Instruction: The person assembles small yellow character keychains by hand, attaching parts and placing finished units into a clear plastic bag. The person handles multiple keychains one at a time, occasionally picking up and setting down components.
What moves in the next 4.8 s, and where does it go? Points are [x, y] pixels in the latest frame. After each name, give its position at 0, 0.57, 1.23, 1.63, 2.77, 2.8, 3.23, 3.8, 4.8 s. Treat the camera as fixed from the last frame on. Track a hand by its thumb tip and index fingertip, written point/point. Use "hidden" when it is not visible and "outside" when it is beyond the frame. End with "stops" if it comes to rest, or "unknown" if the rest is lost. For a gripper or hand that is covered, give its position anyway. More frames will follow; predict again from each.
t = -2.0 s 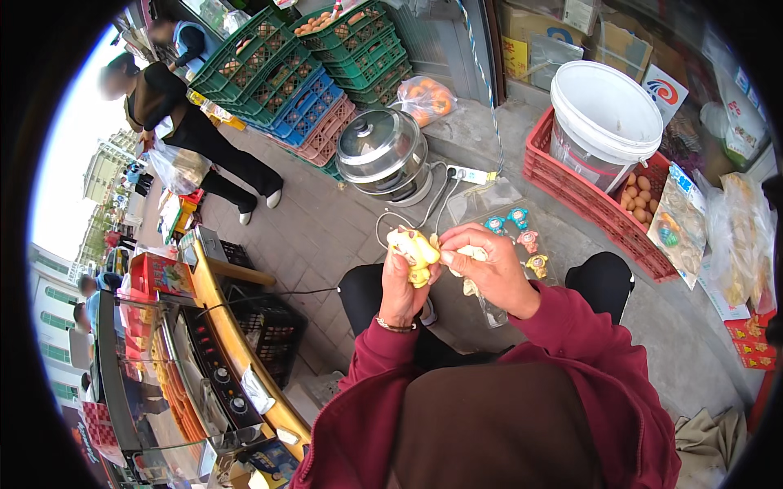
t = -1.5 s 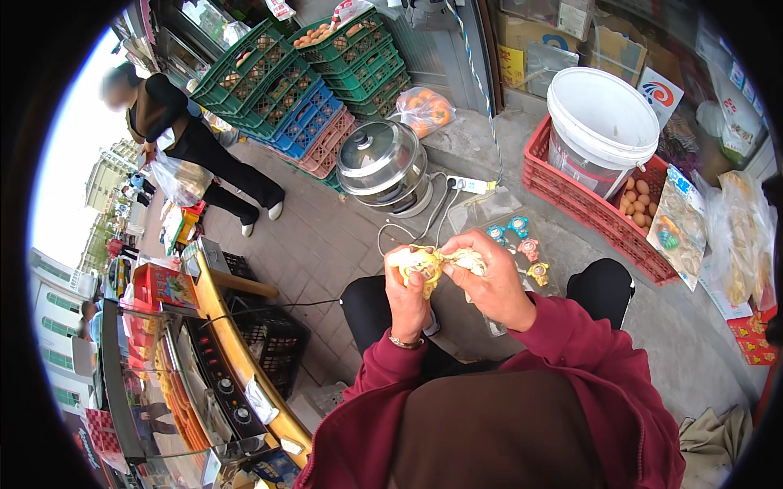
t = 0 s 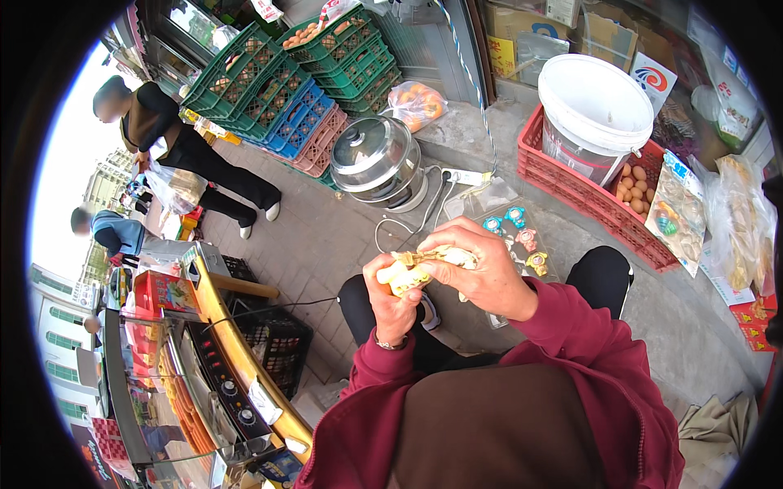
yellow character figurine: [404, 274] [398, 263] [386, 253] [342, 271] [332, 301] [333, 300] [361, 279] [402, 236] [385, 252]
crumpled stained wipe: [456, 257] [447, 255] [434, 237] [375, 249] [373, 242] [371, 250] [394, 290] [438, 234] [389, 239]
left hand: [418, 295]/[386, 256] [396, 282]/[384, 246] [389, 259]/[380, 239] [345, 271]/[333, 261] [300, 296]/[332, 275] [303, 294]/[336, 275] [338, 267]/[361, 255] [376, 232]/[392, 211] [360, 248]/[384, 226]
right hand: [433, 267]/[431, 253] [432, 264]/[429, 250] [414, 244]/[417, 235] [358, 256]/[360, 252] [347, 247]/[352, 241] [345, 255]/[350, 249] [372, 287]/[368, 276] [423, 233]/[421, 220] [379, 241]/[375, 232]

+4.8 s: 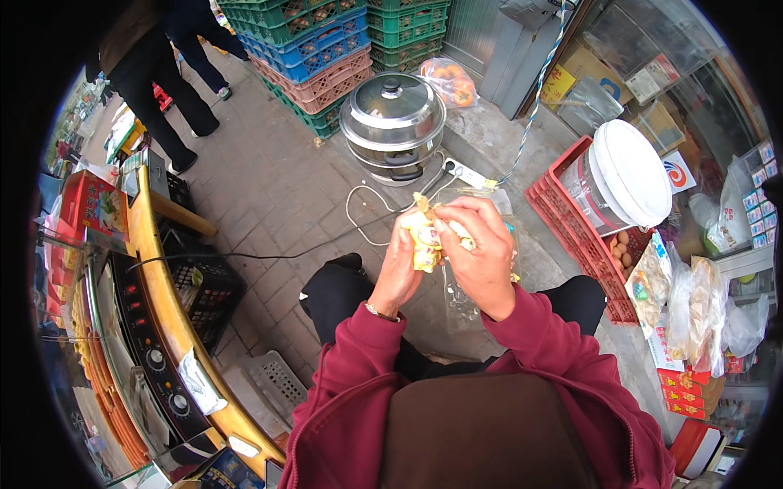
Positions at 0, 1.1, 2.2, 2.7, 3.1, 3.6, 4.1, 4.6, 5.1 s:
crumpled stained wipe: [459, 233] [442, 242] [454, 238] [445, 234] [448, 235] [459, 224] [482, 223] [473, 253] [458, 254]
left hand: [396, 224]/[426, 208] [413, 227]/[425, 213] [413, 238]/[413, 220] [423, 236]/[416, 213] [419, 236]/[415, 218] [400, 236]/[418, 218] [397, 245]/[417, 218] [383, 235]/[418, 221] [384, 231]/[421, 221]
right hand: [442, 230]/[444, 217] [429, 243]/[431, 226] [433, 225]/[430, 219] [431, 237]/[435, 229] [430, 238]/[431, 229] [440, 217]/[441, 212] [462, 214]/[461, 214] [459, 253]/[462, 246] [447, 254]/[445, 234]

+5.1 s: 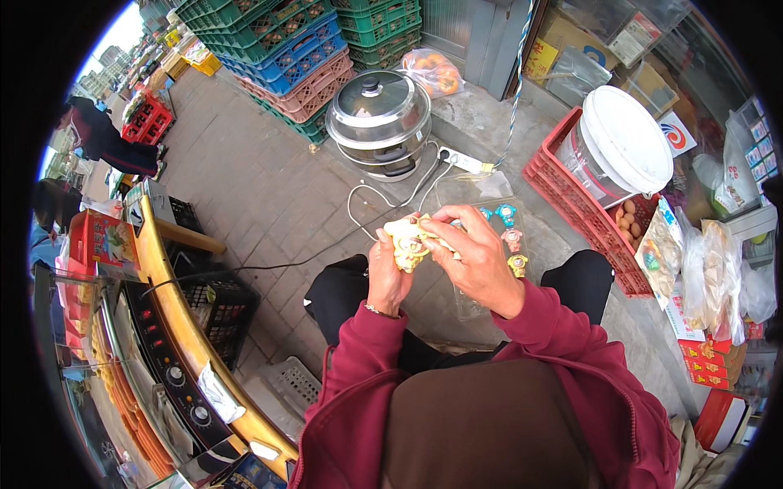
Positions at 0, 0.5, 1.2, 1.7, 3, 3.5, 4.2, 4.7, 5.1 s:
yellow character figurine: [409, 241] [417, 235] [415, 224] [413, 227] [450, 140] [444, 142] [435, 138] [449, 143] [418, 197]
crumpled stained wipe: [445, 242] [450, 213] [387, 240] hidden [475, 158] [481, 159] [489, 160] [477, 168] [453, 226]
left hand: [373, 228]/[411, 213] [387, 219]/[420, 209] [393, 225]/[421, 213] [378, 220]/[412, 204] [420, 121]/[458, 117] [410, 122]/[446, 118] [399, 118]/[435, 107] [418, 132]/[444, 118] [383, 196]/[404, 171]
right hand: [435, 244]/[429, 224] [433, 212]/[437, 193] [423, 253]/[410, 235] [420, 260]/[407, 251] [480, 177]/[467, 152] [475, 166]/[469, 148] [487, 161]/[480, 147] [470, 163]/[462, 148] [447, 227]/[440, 211]

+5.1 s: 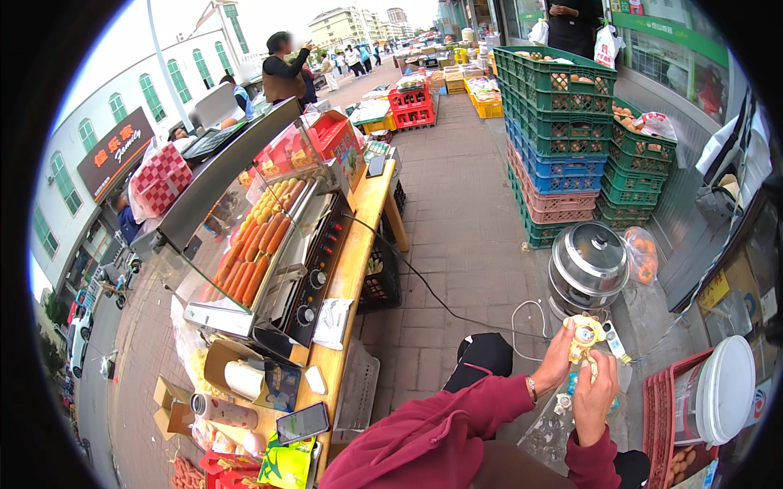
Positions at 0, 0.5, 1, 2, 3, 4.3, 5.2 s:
yellow character figurine: [584, 337] [581, 356] [609, 325] [612, 308] [365, 292] [243, 354] [172, 333]
crumpled stained wipe: [592, 368] [584, 399] [608, 361] [626, 330] [630, 361] [647, 377] [643, 375]
left hand: [567, 320]/[588, 316] [565, 337]/[588, 334] [593, 299]/[618, 302] [606, 281]/[627, 291] [332, 290]/[355, 268] [224, 382]/[217, 339] [158, 316]/[172, 324]
right hand: [589, 366]/[593, 353] [578, 394]/[583, 382] [605, 358]/[614, 348] [626, 344]/[627, 341] [632, 348]/[629, 348] [658, 359]/[655, 360] [653, 354]/[650, 356]

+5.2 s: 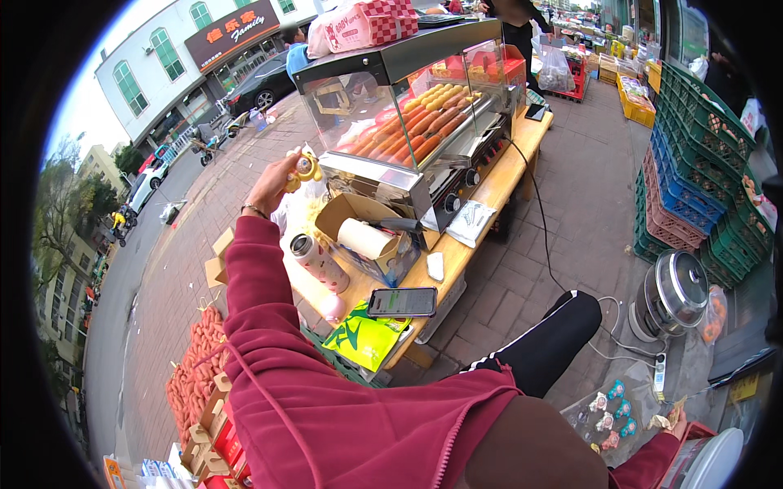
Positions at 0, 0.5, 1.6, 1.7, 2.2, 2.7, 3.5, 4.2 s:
yellow character figurine: [303, 169] [286, 184] [338, 32] [501, 41] [243, 46] [206, 123] [300, 168] [299, 178]
crumpled stained wipe: [667, 418] [663, 425] [671, 403] [669, 408] [663, 403] [664, 412] [652, 417] [653, 414]
clear popcorn bag with a bearded face logo: [303, 205] [302, 203] [546, 165] [680, 252] [448, 91] [245, 158] [303, 198] [302, 198]
left hand: [296, 147]/[306, 161] [275, 169]/[288, 176] outside outside [197, 38]/outside [186, 123]/[199, 117] [294, 150]/[301, 163] [296, 160]/[297, 175]
right hand: [683, 405]/[680, 404] [680, 411]/[676, 412] [683, 384]/[699, 342] [679, 391]/[696, 336] [678, 380]/[676, 361] [679, 391]/[675, 379] [667, 399]/[662, 390] [665, 400]/[661, 392]

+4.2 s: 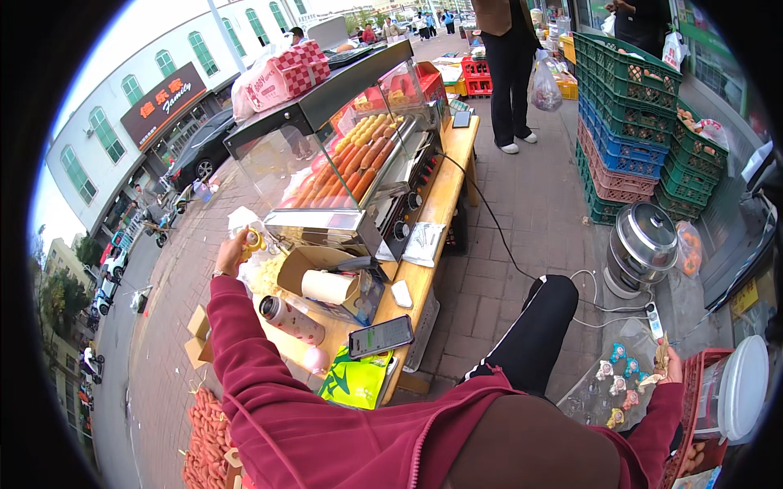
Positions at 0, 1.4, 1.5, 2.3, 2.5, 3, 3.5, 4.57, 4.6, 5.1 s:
yellow character figurine: [252, 242] [672, 279] [673, 276] [676, 268] [678, 275] [676, 268] [673, 260] [670, 269] stops
crumpled stained wipe: [661, 361] [684, 307] [673, 296] [695, 284] [702, 289] [714, 291] [689, 284] [694, 291] [694, 291] [703, 296]
left hand: [245, 226]/[249, 240] [666, 250]/[683, 262] [671, 250]/[688, 265] [672, 247]/[684, 255] [678, 255]/[685, 261] [673, 240]/[684, 254] [668, 235]/[681, 246] [675, 250]/[678, 264] [675, 251]/[678, 265] [673, 244]/[676, 261]
right hand: [668, 343]/[662, 338] [679, 299]/[687, 291] [677, 306]/[684, 300] [693, 274]/[698, 270] [699, 279]/[703, 274] [711, 281]/[713, 277] [685, 281]/[690, 272] [685, 282]/[688, 279] [685, 283]/[689, 278] [695, 288]/[702, 284]

